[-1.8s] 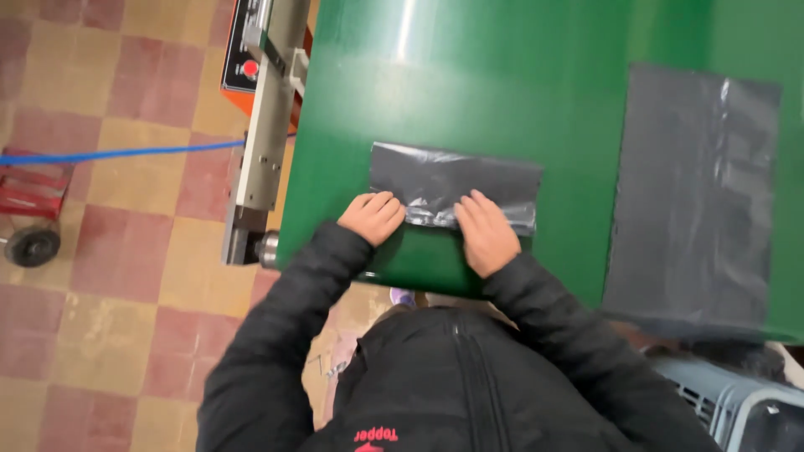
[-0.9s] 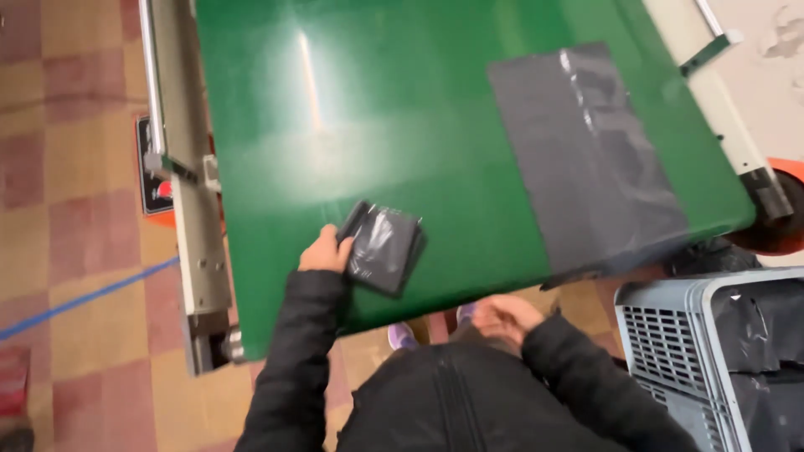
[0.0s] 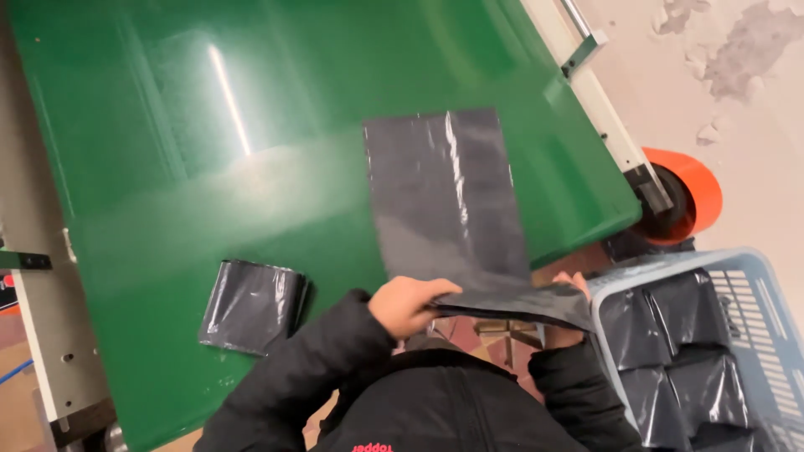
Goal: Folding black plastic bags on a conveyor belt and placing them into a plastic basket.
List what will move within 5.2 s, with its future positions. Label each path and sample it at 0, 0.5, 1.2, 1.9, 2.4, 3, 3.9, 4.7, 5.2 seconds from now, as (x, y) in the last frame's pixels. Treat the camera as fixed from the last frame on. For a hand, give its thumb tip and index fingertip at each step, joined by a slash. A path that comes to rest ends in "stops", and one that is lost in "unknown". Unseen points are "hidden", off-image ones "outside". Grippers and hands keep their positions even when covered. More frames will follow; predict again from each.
black plastic bag: (254, 308) (254, 308) (254, 308) (254, 308) (254, 308) (254, 308) (327, 294) (350, 342) (553, 337)
black plastic bag: (452, 226) (466, 187) (463, 174) (439, 293) (459, 309) (531, 263) (268, 349) outside (727, 429)
left hand: (435, 308)/(459, 287) (391, 166)/(383, 167) (371, 183)/(403, 185) (446, 281)/(446, 259) (478, 294)/(476, 289) (471, 222)/(480, 242) (288, 283)/(270, 276) (342, 344)/(331, 331) (470, 343)/(462, 322)
right hand: (550, 292)/(567, 274) (500, 152)/(513, 132) (488, 154)/(487, 147) unknown

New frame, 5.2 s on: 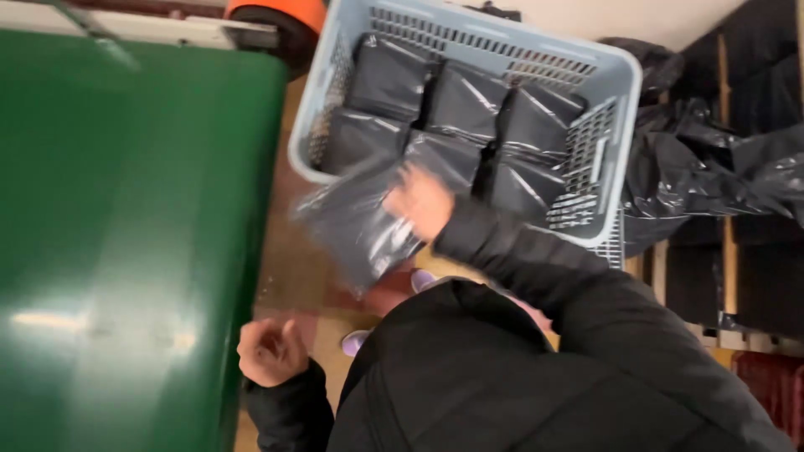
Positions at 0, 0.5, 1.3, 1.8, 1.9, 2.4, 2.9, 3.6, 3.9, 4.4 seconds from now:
black plastic bag: (362, 223) (532, 134) hidden hidden hidden hidden hidden hidden hidden hidden
black plastic bag: (362, 218) (534, 128) hidden hidden hidden hidden hidden hidden hidden hidden
left hand: (289, 323)/(261, 324) (312, 308)/(309, 316) (293, 390)/(245, 399) outside outside outside outside outside outside outside
right hand: (393, 203)/(400, 188) (560, 117)/(574, 98) (434, 168)/(437, 138) outside outside (206, 417)/(203, 424) (47, 420)/(37, 415) outside outside outside

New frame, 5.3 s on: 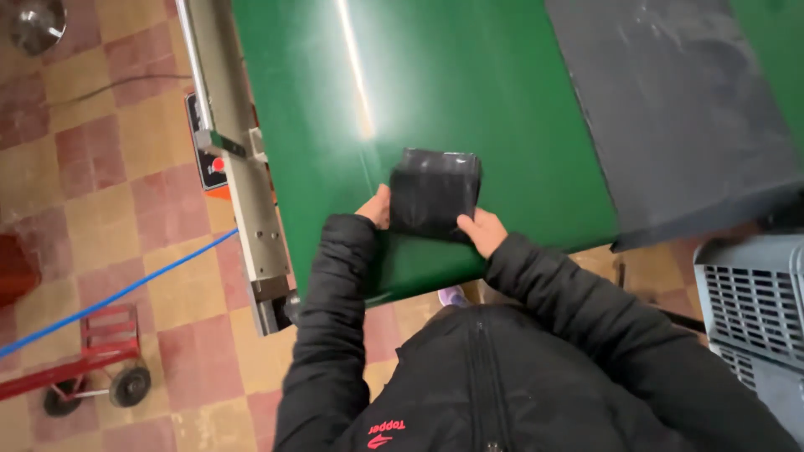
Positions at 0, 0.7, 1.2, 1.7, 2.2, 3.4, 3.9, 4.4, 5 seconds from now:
black plastic bag: (435, 193) (444, 192) (466, 168) stops
black plastic bag: (678, 113) (678, 113) (713, 51) (710, 63) (636, 101) (644, 107) (694, 134) (741, 159) (683, 103)
left hand: (394, 191)/(411, 207) (439, 178)/(413, 177) (700, 164)/(719, 152) (673, 84)/(669, 78) (567, 78)/(550, 84) (595, 155)/(599, 136) unknown
right hand: (458, 221)/(450, 216) (601, 246)/(580, 254) (729, 191)/(728, 168) (799, 102)/outside (696, 47)/(718, 22) (671, 147)/(670, 137) unknown

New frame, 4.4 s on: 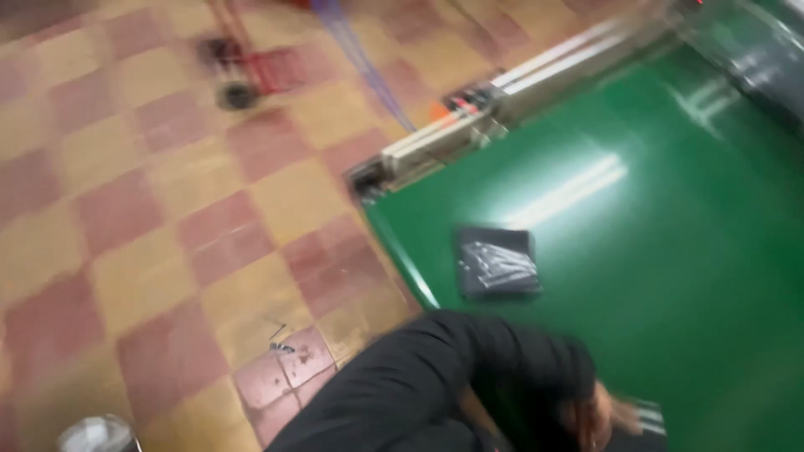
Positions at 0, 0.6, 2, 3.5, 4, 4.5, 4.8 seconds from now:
black plastic bag: (498, 262) (498, 262) (515, 281) hidden hidden hidden hidden
black plastic bag: (634, 424) (626, 335) (546, 292) hidden hidden hidden hidden
black plastic bag: hidden hidden hidden (533, 159) (508, 168) (528, 257) (493, 171)
left hand: (610, 292)/(609, 281) (612, 304)/(602, 295) (535, 285)/(550, 268) (475, 273)/(495, 238) (477, 266)/(484, 264) (426, 307)/(438, 305) (430, 179)/(436, 173)

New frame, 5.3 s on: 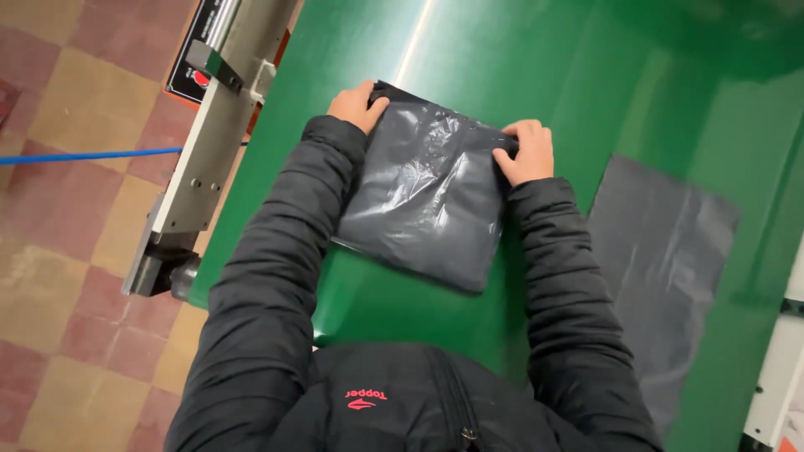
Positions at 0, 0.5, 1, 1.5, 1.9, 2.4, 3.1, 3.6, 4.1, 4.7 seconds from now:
black plastic bag: (427, 188) (419, 188) (419, 206) (426, 225) (450, 216) (417, 221) (482, 228) stops
black plastic bag: (656, 282) (656, 282) (656, 282) (656, 282) (656, 282) (633, 290) (694, 330) (646, 261) (664, 254) (703, 323)
left hand: (386, 99)/(375, 87) (432, 189)/(439, 167) (338, 181)/(332, 155) (372, 281)/(371, 273) (418, 214)/(403, 207) (481, 313)/(498, 296) (667, 375)/(676, 368) (621, 183)/(608, 173) (645, 220)/(643, 218) (623, 317)/(648, 285)
right hand: (500, 148)/(508, 135) (485, 166)/(488, 156) (448, 278)/(440, 273) (378, 300)/(371, 275) (456, 262)/(448, 248) (549, 377)/(531, 360) (708, 411)/(718, 392) (737, 238)/(761, 223) (734, 230)/(744, 222) (692, 352)/(698, 349)

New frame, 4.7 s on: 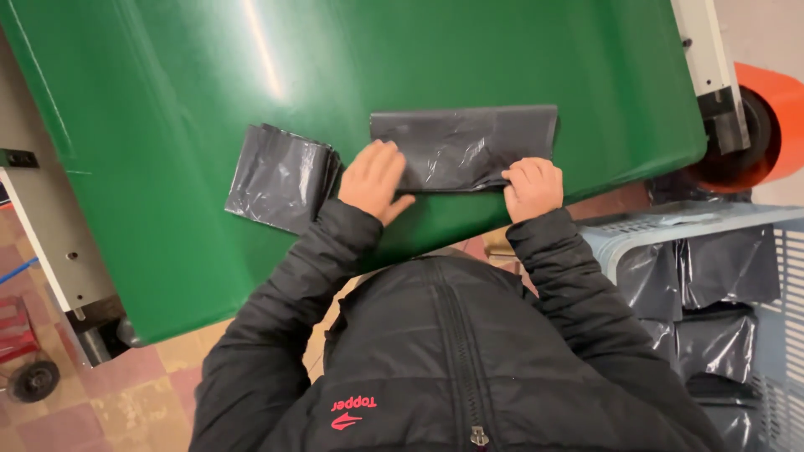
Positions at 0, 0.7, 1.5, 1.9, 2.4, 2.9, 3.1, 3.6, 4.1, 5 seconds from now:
black plastic bag: (281, 178) (281, 178) (281, 178) (288, 174) (280, 209) (570, 324) (618, 336) (607, 332) (598, 321) hidden
black plastic bag: (462, 149) (514, 157) (315, 172) (251, 188) (254, 230) (586, 325) (630, 336) (626, 333) (620, 323) hidden
left hand: (409, 190)/(392, 146) (481, 132)/(463, 149) (280, 175)/(271, 169) (255, 172)/(230, 161) (263, 227)/(255, 208) (395, 274)/(398, 251) (421, 284)/(425, 264) (494, 327)/(500, 309) (518, 327)/(503, 312) (329, 302)/(312, 273)
right hand: (510, 181)/(508, 175) (526, 190)/(523, 173) (363, 186)/(367, 167) (297, 199)/(308, 166) (288, 225)/(305, 152) (602, 336)/(607, 339) (644, 362)/(655, 357) (635, 341)/(634, 360) (608, 330)/(618, 318) (559, 298)/(592, 283)

